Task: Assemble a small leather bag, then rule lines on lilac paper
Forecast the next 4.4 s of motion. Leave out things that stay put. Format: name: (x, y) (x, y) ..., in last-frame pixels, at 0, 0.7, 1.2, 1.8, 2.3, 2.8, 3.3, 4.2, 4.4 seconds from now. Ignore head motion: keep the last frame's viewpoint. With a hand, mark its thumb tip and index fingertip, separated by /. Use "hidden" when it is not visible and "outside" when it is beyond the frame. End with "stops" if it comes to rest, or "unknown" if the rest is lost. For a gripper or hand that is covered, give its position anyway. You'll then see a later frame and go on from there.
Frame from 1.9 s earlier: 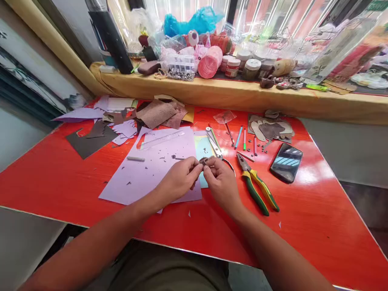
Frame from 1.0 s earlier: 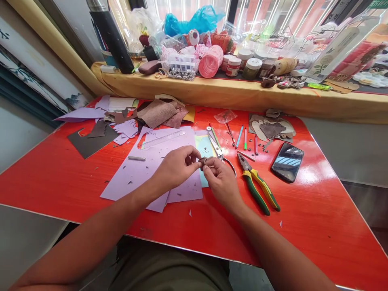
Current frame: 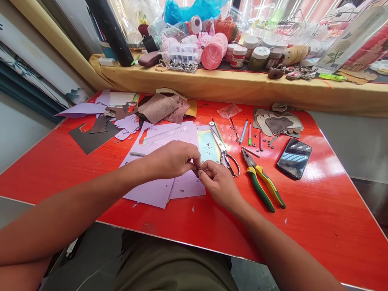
small brown leather bag piece: (198, 170) (196, 173) (197, 174) (196, 175) (197, 174) (194, 177) (192, 180) (194, 175) (195, 175)
left hand: (194, 166)/(198, 169) (193, 169)/(197, 172) (195, 171)/(198, 173) (195, 173)/(197, 173) (193, 170)/(197, 172) (189, 176)/(191, 176) (190, 179)/(191, 179) (197, 173)/(194, 171) (198, 175)/(195, 172)
right hand: (199, 174)/(202, 177) (199, 175)/(201, 178) (199, 175)/(200, 178) (198, 175)/(199, 178) (199, 173)/(201, 177) (196, 178)/(197, 183) (195, 179)/(193, 183) (196, 172)/(197, 174) (198, 173)/(198, 176)

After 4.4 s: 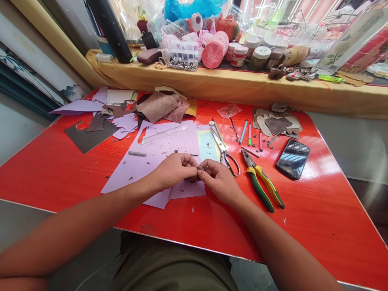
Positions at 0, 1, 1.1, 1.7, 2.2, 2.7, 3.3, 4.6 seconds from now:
small brown leather bag piece: (195, 175) (196, 178) (196, 179) (194, 181) (194, 183) (192, 184) stops
left hand: (199, 175)/(195, 172) (193, 175)/(192, 179) (193, 175)/(190, 180) (192, 178)/(192, 181) (189, 179)/(186, 183) (189, 180)/(190, 186) (189, 183)/(187, 186) (189, 181)/(182, 187)
right hand: (198, 173)/(199, 176) (199, 177)/(197, 180) (199, 178)/(197, 182) (197, 179)/(194, 184) (198, 183)/(198, 187) (197, 182)/(192, 187) (192, 183)/(192, 187) (196, 184)/(192, 187)

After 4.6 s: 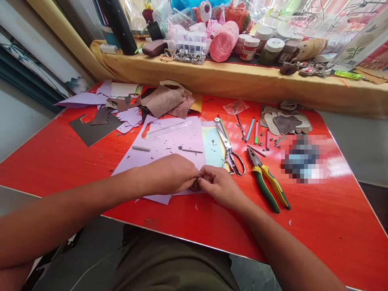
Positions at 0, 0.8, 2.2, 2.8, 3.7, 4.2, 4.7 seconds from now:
small brown leather bag piece: (196, 184) (195, 182) (199, 173) (200, 173) (196, 177) (196, 179) (202, 174)
left hand: (193, 178)/(186, 183) (195, 178)/(195, 183) (199, 174)/(198, 175) (202, 170)/(200, 173) (196, 175)/(194, 179) (196, 176)/(195, 179) (205, 171)/(202, 171)
right hand: (201, 182)/(197, 185) (200, 180)/(199, 182) (204, 175)/(205, 178) (201, 169)/(205, 173) (200, 174)/(199, 178) (201, 177)/(202, 180) (205, 170)/(207, 174)

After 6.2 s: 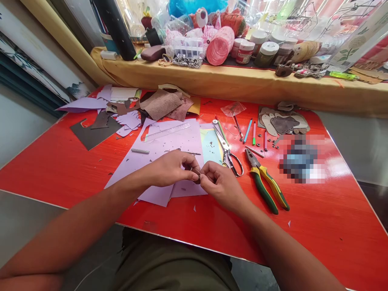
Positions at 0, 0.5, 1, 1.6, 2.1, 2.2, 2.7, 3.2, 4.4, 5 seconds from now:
small brown leather bag piece: (198, 177) (198, 177) (203, 171) (200, 170) (198, 166) (198, 166) (195, 172) (199, 167) (197, 175) (197, 176)
left hand: (197, 178)/(198, 176) (200, 177)/(199, 177) (203, 172)/(203, 172) (200, 171)/(200, 169) (198, 166)/(196, 169) (199, 166)/(197, 168) (184, 149)/(183, 151) (173, 145)/(176, 146) (197, 158)/(203, 158) (200, 162)/(208, 164)
right hand: (201, 179)/(205, 181) (200, 175)/(204, 179) (204, 171)/(207, 174) (200, 166)/(202, 173) (202, 165)/(200, 171) (202, 165)/(200, 171) (198, 177)/(201, 183) (204, 165)/(205, 173) (195, 181)/(192, 185) (208, 171)/(209, 170)

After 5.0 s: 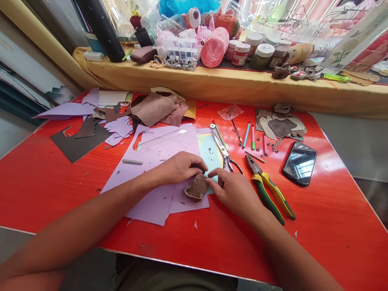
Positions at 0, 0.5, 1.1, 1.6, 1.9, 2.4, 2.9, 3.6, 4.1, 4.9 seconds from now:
small brown leather bag piece: (197, 187) (197, 188) (197, 190) (197, 191) (196, 191) (196, 190) (196, 191) (197, 191) (197, 186) (202, 176)
left hand: (199, 171)/(208, 173) (201, 176)/(208, 178) (204, 181)/(207, 179) (201, 181)/(205, 182) (201, 181)/(205, 179) (202, 180)/(205, 176) (200, 177)/(202, 174) (186, 201)/(193, 205) (194, 193)/(188, 197) (205, 172)/(191, 174)
right hand: (209, 181)/(209, 179) (208, 180)/(209, 183) (209, 180)/(210, 184) (208, 181)/(211, 187) (207, 182)/(211, 188) (207, 182)/(207, 183) (207, 182)/(205, 185) (205, 182)/(204, 185) (205, 180)/(204, 185) (208, 174)/(204, 177)

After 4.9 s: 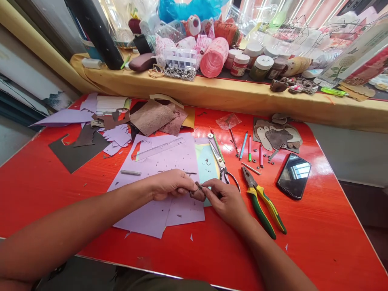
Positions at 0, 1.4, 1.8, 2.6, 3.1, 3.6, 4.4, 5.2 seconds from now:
small brown leather bag piece: (198, 192) (201, 188) (201, 191) (201, 192) (203, 187) (202, 188) (202, 174) (204, 181)
left hand: (200, 190)/(187, 190) (201, 186)/(190, 185) (201, 189)/(189, 187) (200, 188)/(190, 190) (202, 185)/(195, 186) (208, 180)/(197, 189) (199, 176)/(198, 182) (201, 185)/(197, 193)
right hand: (204, 189)/(201, 191) (207, 185)/(204, 187) (206, 185)/(204, 190) (205, 186)/(203, 191) (207, 184)/(205, 187) (205, 187)/(200, 190) (211, 179)/(210, 180) (205, 183)/(202, 183)

